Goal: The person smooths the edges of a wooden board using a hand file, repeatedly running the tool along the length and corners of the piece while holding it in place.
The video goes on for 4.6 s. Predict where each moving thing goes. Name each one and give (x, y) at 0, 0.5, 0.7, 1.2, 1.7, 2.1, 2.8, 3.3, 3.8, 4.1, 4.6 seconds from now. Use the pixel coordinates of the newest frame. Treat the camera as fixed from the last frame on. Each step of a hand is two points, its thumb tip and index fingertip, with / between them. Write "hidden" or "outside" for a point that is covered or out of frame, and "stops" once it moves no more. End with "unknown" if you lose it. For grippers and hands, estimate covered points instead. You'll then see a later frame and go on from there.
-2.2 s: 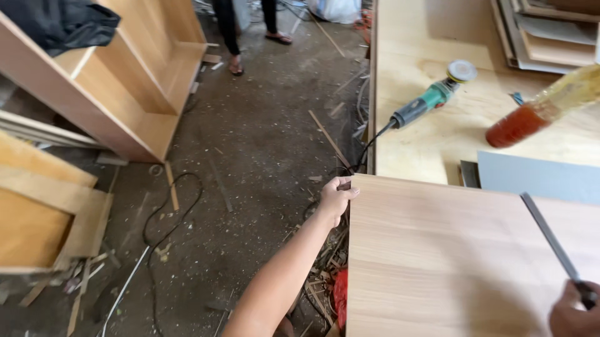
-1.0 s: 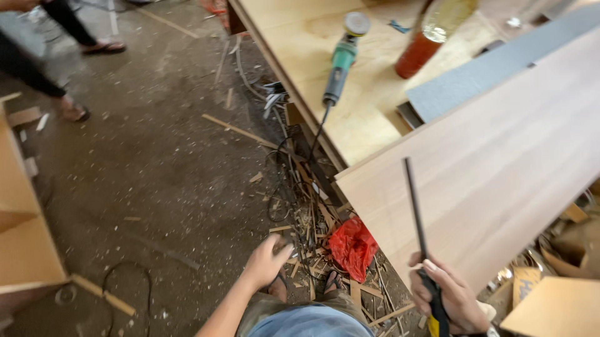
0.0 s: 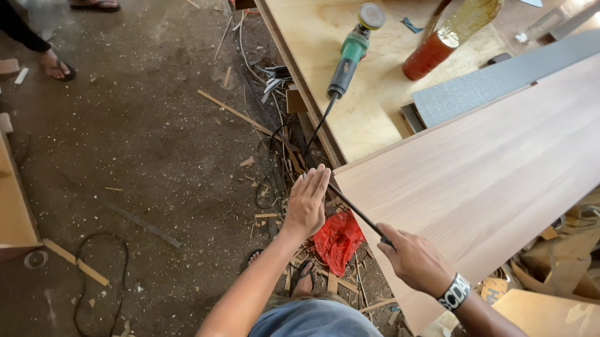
flat metal hand file with black and yellow handle: (368, 223) (361, 198) (360, 192) (357, 194) (354, 200) (359, 204) (375, 225) (368, 229) (370, 231) (374, 243) (394, 264)
left hand: (321, 193)/(326, 170) (319, 203)/(321, 160) (320, 196)/(324, 153) (315, 187)/(325, 154) (314, 199)/(319, 163) (307, 205)/(324, 164) (324, 218)/(332, 178) (332, 231)/(330, 186) (326, 237)/(332, 189) (334, 245)/(336, 199) (335, 253)/(354, 215)
right hand: (378, 245)/(378, 227) (383, 225)/(367, 200) (380, 218)/(367, 194) (373, 219)/(362, 196) (368, 220)/(356, 200) (378, 229)/(365, 207) (395, 249)/(381, 226) (388, 252)/(373, 232) (388, 255)/(376, 233) (393, 269)/(379, 245) (415, 294)/(399, 268)

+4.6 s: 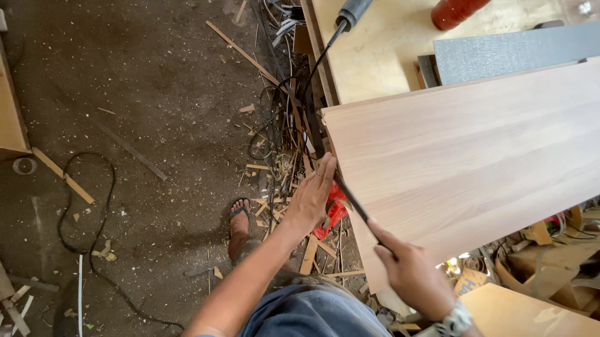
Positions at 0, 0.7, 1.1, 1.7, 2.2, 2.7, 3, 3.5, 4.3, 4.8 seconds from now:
flat metal hand file with black and yellow handle: (364, 216) (370, 244) (367, 260) (369, 276) (372, 284) (428, 295) (451, 275) (442, 238) (475, 218) (304, 244)
left hand: (306, 199)/(333, 158) (332, 218)/(336, 184) (326, 232)/(336, 200) (322, 246)/(338, 214) (321, 254)/(341, 221) (381, 278)/(375, 244) (374, 262)/(368, 261) (336, 153)/(336, 136) (340, 126)/(367, 119) (339, 129)/(351, 152)
right hand: (377, 249)/(368, 222) (377, 280)/(371, 249) (378, 294)/(371, 263) (381, 314)/(373, 279) (385, 323)/(376, 290) outside/(443, 302) (458, 319)/(465, 285) (434, 275)/(452, 249) (455, 217)/(447, 223) (298, 227)/(293, 228)

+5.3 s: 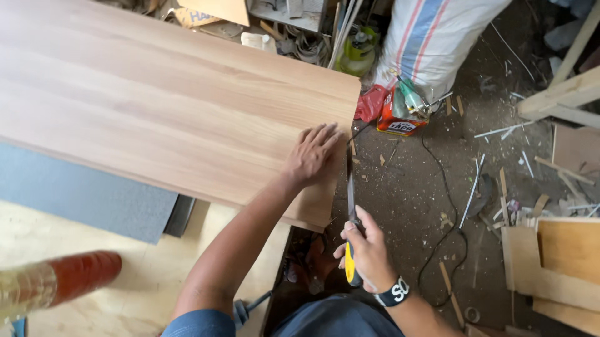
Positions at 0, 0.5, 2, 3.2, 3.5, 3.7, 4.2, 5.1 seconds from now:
flat metal hand file with black and yellow handle: (352, 211) (332, 215) (324, 238) (324, 244) (327, 246) (325, 249) (370, 272) (444, 274)
left hand: (332, 152)/(342, 131) (324, 137)/(328, 117) (320, 139)/(327, 122) (321, 141)/(329, 121) (322, 139)/(328, 121) (321, 141)/(328, 124) (334, 204)/(339, 200) (337, 188)/(347, 153)
right hand: (347, 225)/(354, 205) (329, 213)/(339, 197) (321, 234)/(332, 217) (323, 233)/(332, 218) (325, 237)/(334, 220) (323, 237)/(333, 223) (368, 259)/(376, 247) (447, 271)/(444, 268)

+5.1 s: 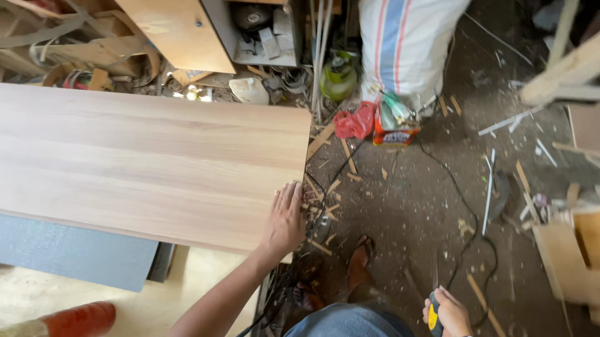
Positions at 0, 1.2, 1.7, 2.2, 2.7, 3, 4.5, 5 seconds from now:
flat metal hand file with black and yellow handle: (436, 292) hidden (290, 78) (144, 49) (99, 110) hidden hidden hidden
left hand: (295, 219)/(299, 185) (310, 105)/(312, 112) (263, 102)/(229, 98) (267, 105)/(258, 130) (294, 134)/(319, 145) (301, 122)/(305, 130) (295, 111)/(318, 119) (296, 110)/(320, 125)

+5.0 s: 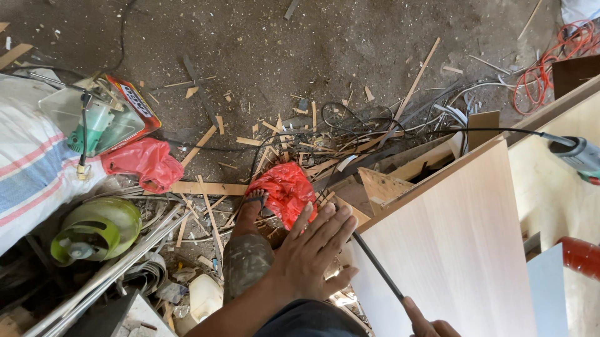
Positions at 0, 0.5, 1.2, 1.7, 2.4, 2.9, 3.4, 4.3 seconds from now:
flat metal hand file with black and yellow handle: hidden hidden (386, 280) (374, 279) (396, 309) (397, 313) (397, 323) outside
left hand: (356, 268)/(354, 220) (357, 267)/(351, 218) (346, 281)/(338, 216) (341, 273)/(336, 217) (376, 326)/(369, 275) (373, 336)/(368, 282) outside/(373, 299) outside/(388, 328)

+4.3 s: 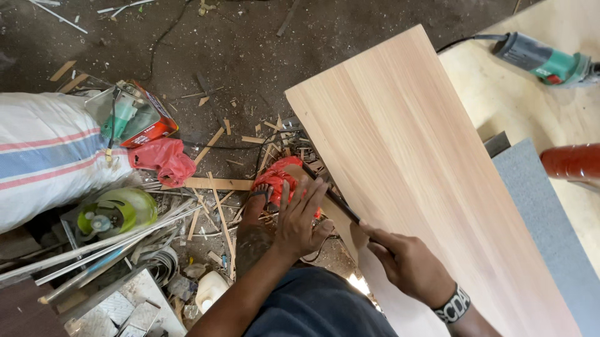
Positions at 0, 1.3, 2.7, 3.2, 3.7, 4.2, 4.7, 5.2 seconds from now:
flat metal hand file with black and yellow handle: (352, 216) (385, 262) (413, 325) (364, 319) (304, 311) (227, 300) (229, 173) (337, 185)
left hand: (331, 226)/(325, 188) (361, 284)/(356, 235) (360, 265)/(366, 249) (406, 283)/(432, 251) (307, 115)/(331, 85) (342, 195)/(347, 211) (363, 202)/(346, 212) (403, 236)/(405, 247)
right hand: (369, 253)/(359, 227) (406, 306)/(395, 277) outside/(436, 332) unknown

